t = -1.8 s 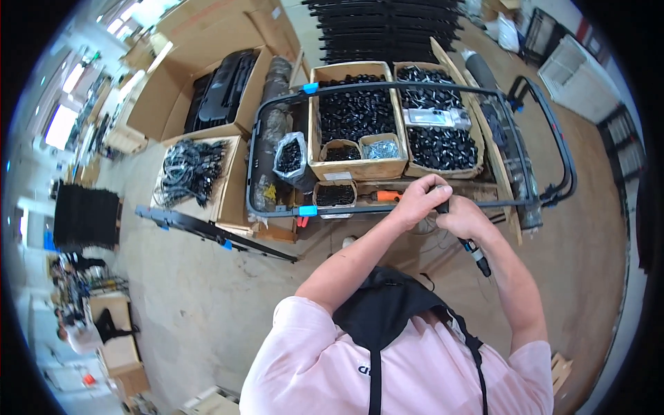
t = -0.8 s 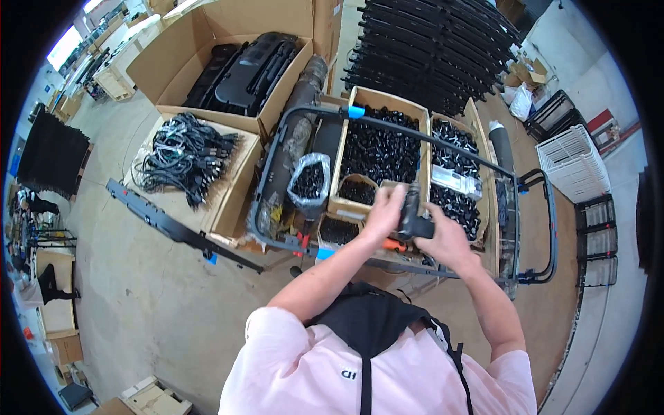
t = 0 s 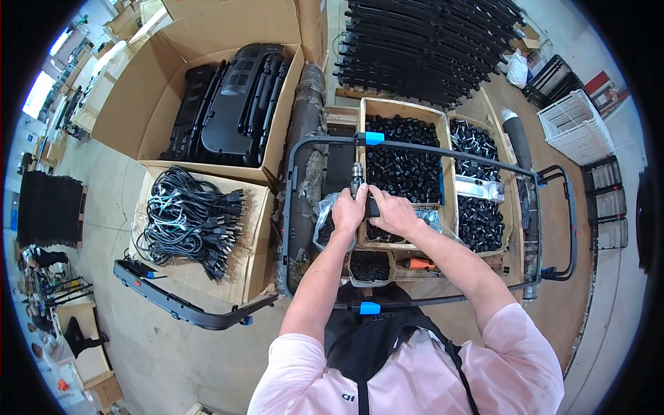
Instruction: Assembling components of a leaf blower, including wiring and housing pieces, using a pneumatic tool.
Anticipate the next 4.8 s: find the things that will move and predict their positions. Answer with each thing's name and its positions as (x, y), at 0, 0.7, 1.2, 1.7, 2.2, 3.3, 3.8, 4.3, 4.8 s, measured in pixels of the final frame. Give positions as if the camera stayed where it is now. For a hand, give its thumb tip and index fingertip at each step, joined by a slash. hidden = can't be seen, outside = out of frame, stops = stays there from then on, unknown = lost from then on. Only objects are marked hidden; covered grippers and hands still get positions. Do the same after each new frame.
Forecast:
pneumatic drill: (361, 195) (357, 191) (355, 184) (355, 183) (354, 187) (370, 191) (371, 191) (369, 188) (368, 181)
left hand: (364, 185)/(353, 199) (361, 183)/(348, 196) (361, 177)/(344, 186) (361, 175)/(342, 183) (359, 180)/(341, 186) (375, 186)/(357, 192) (376, 186)/(357, 192) (374, 183)/(355, 187) (374, 178)/(354, 181)
right hand: (373, 220)/(373, 186) (368, 217)/(373, 187) (364, 213)/(373, 177) (363, 212)/(366, 192) (362, 217)/(364, 195) (380, 222)/(386, 195) (382, 220)/(387, 195) (379, 218)/(385, 189) (379, 212)/(386, 181)

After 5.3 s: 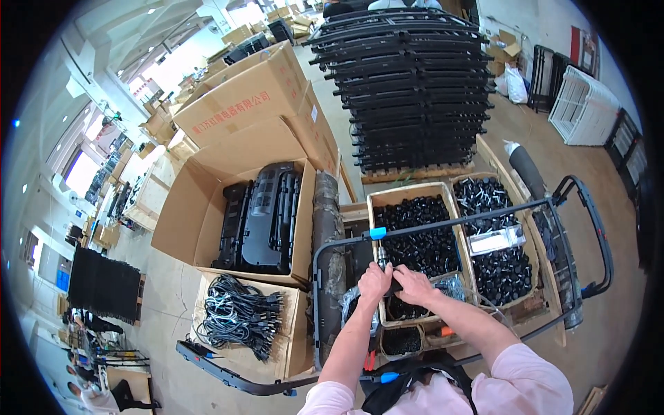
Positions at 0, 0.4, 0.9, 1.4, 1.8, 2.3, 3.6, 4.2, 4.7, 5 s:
pneumatic drill: (386, 269) (387, 272) (388, 275) (410, 344) (409, 411) (385, 399) (382, 391) (381, 396) (394, 396) (395, 397)
left hand: (390, 264)/(375, 271) (392, 266)/(377, 272) (394, 270)/(378, 276) (413, 338)/(410, 337) (412, 408)/(410, 408) (384, 393)/(387, 395) (383, 385)/(382, 387) (381, 390)/(382, 392) (394, 391)/(396, 392) (395, 390)/(396, 392)
right hand: (398, 294)/(397, 277) (399, 295)/(398, 279) (400, 299)/(399, 282) (424, 372)/(423, 352) outside/(419, 413) outside/(397, 399) (393, 412)/(394, 401) outside/(393, 406) outside/(407, 403) outside/(408, 400)

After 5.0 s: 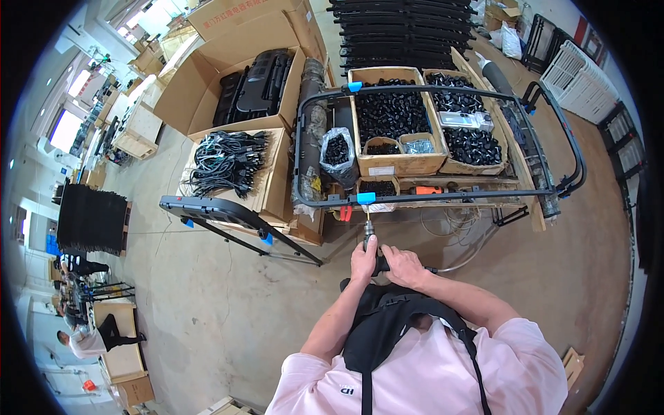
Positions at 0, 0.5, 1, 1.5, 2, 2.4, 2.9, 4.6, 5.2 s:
pneumatic drill: (372, 247) (369, 244) (370, 239) (370, 238) (375, 242) (402, 260) (469, 249) (503, 188) (503, 188)
black round-headed knob bolt: hidden hidden hidden hidden hidden hidden hidden (479, 128) (503, 96)
left hand: (373, 237)/(374, 247) (372, 234)/(371, 245) (371, 229)/(371, 242) (372, 229)/(373, 240) (376, 233)/(376, 246) (400, 254)/(397, 265) (426, 240)/(425, 244) (481, 125)/(484, 127) (503, 97)/(504, 94)
right hand: (386, 274)/(387, 250) (383, 273)/(387, 246) (384, 267)/(386, 240) (385, 267)/(385, 251) (388, 270)/(384, 253) (405, 287)/(402, 264) (466, 257)/(477, 251) (460, 176)/(460, 176) (516, 176)/(515, 173)

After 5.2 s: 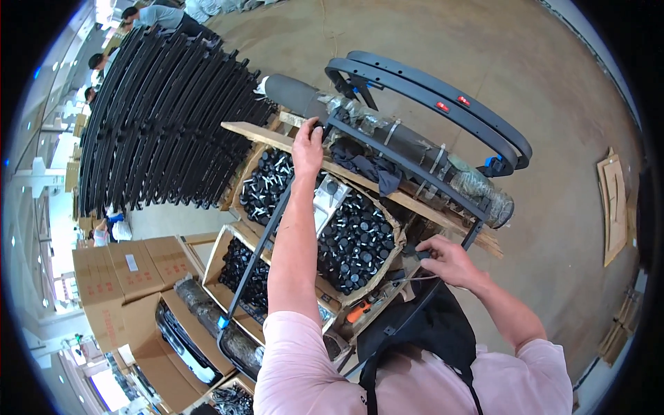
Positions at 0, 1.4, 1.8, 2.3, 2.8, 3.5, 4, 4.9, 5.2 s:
black round-headed knob bolt: (424, 254) (487, 232) (484, 227) (484, 222) (488, 225) (488, 225) (487, 221) (482, 228) (482, 229)
left hand: (318, 129)/(315, 120) (319, 124)/(319, 113) (320, 122)/(321, 115) (323, 124)/(321, 114) (327, 122)/(325, 114) (328, 124)/(324, 115) (331, 124)/(322, 111) (286, 134)/(268, 134) (335, 123)/(319, 132)
right hand: (423, 265)/(419, 251) (488, 241)/(487, 227) (486, 236)/(487, 222) (482, 225)/(491, 219) (488, 241)/(500, 233) (500, 236)/(499, 231) (493, 236)/(497, 225) (482, 228)/(495, 224) (481, 228)/(495, 222)

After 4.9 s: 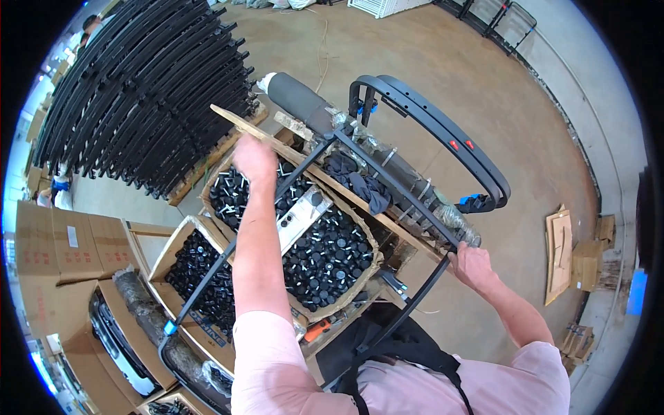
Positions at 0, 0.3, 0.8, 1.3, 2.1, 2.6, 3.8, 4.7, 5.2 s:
black power cord with white and green leads: hidden hidden hidden hidden outside outside (238, 402) outside outside
left hand: (288, 134)/(269, 129) (338, 137)/(317, 142) (327, 147)/(313, 141) (209, 386)/(209, 383) outside outside outside outside/(302, 414) outside
right hand: (454, 257)/(465, 254) (452, 257)/(464, 253) (450, 248)/(462, 244) (449, 230)/(451, 223) (383, 318)/(397, 306) (318, 364)/(324, 348) (180, 339)/(182, 350) outside outside

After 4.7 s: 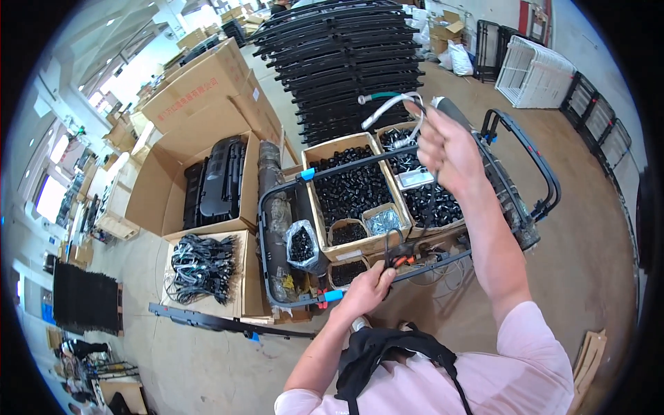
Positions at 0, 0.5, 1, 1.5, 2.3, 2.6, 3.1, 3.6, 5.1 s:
black power cord with white and green leads: (423, 202) (434, 281) (388, 313) (371, 329) (345, 323) (342, 326) (340, 313) (333, 316) (344, 320)
left hand: (390, 268)/(386, 258) (395, 284)/(366, 260) (357, 305)/(352, 300) (334, 319)/(334, 316) (325, 321)/(323, 320) (337, 331)/(334, 328) (326, 314)/(326, 315) (319, 318)/(323, 319) (310, 308)/(315, 307)
right hand: (436, 110)/(413, 107) (427, 235)/(404, 236) (378, 305)/(380, 300) (354, 322)/(362, 327) (337, 320)/(339, 317) (329, 319)/(334, 317) (329, 300)/(337, 301) (318, 301)/(321, 303) (350, 328)/(354, 328)

